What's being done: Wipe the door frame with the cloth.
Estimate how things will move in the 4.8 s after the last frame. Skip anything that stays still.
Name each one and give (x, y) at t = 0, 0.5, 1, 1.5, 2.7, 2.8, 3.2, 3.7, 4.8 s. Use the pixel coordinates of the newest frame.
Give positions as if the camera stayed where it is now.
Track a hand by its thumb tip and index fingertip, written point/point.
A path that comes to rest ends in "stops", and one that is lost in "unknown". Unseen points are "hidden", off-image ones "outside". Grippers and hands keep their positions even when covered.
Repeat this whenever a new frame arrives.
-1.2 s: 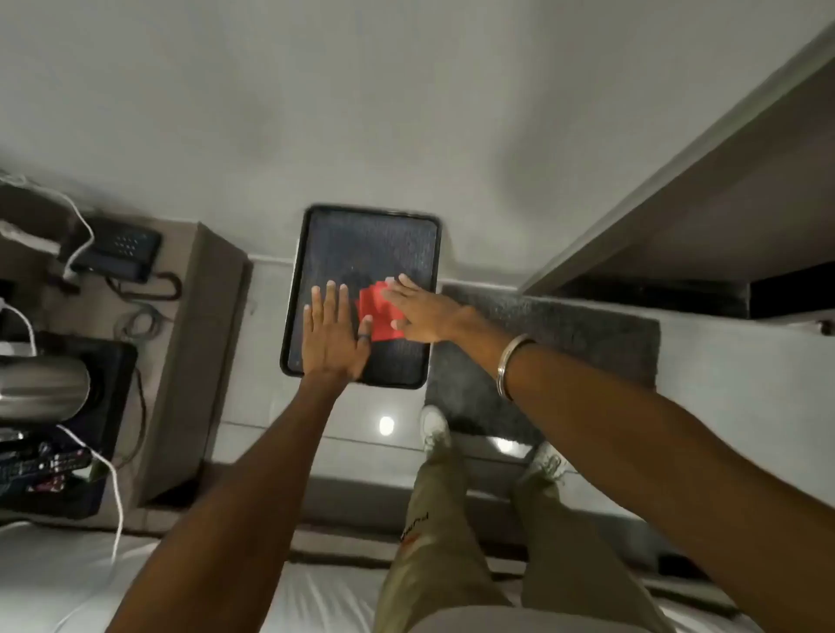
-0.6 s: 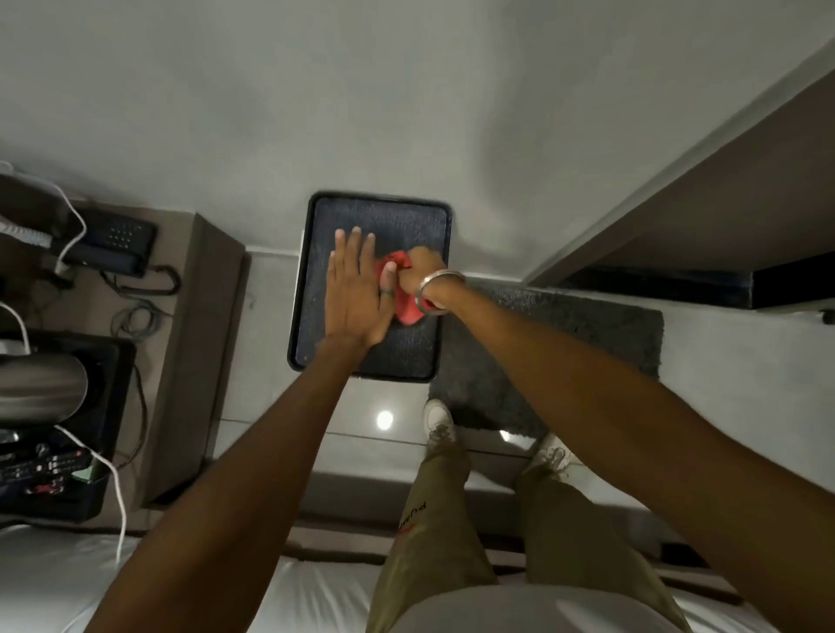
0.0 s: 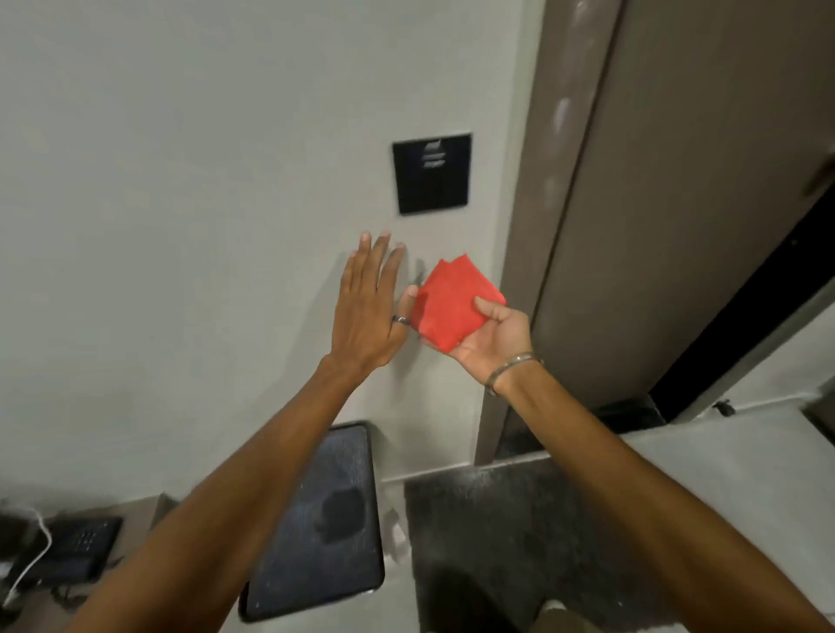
red cloth: (455, 301) (556, 181) (541, 183) (544, 199) (564, 98) (555, 129) outside outside outside
left hand: (409, 283)/(395, 245) (493, 120)/(480, 57) (477, 27)/outside (476, 37)/outside (480, 48)/outside (477, 59)/outside outside outside outside
right hand: (469, 304)/(454, 294) (516, 229)/(535, 174) (504, 199)/(544, 149) (512, 215)/(541, 168) (516, 155)/(510, 106) (522, 170)/(500, 130) (567, 40)/outside outside outside

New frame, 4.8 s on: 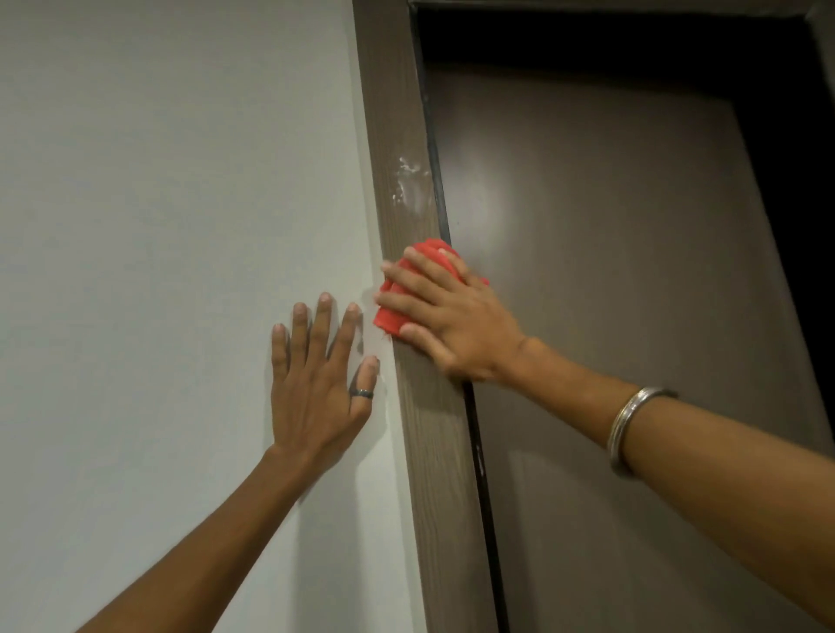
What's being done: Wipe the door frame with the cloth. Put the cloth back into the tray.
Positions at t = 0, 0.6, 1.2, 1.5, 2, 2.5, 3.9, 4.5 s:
red cloth: (420, 287) (399, 201) (402, 124) (401, 87) (357, 2) (419, 209) outside hidden
left hand: (365, 360)/(342, 304) (361, 328)/(335, 272) (359, 302)/(334, 250) (360, 253)/(337, 203) (358, 239)/(337, 189) (363, 332)/(334, 278) outside unknown
right hand: (405, 329)/(379, 291) (379, 229)/(361, 194) (367, 133)/(373, 96) (363, 86)/(373, 51) (351, 20)/outside (377, 226)/(403, 182) outside unknown

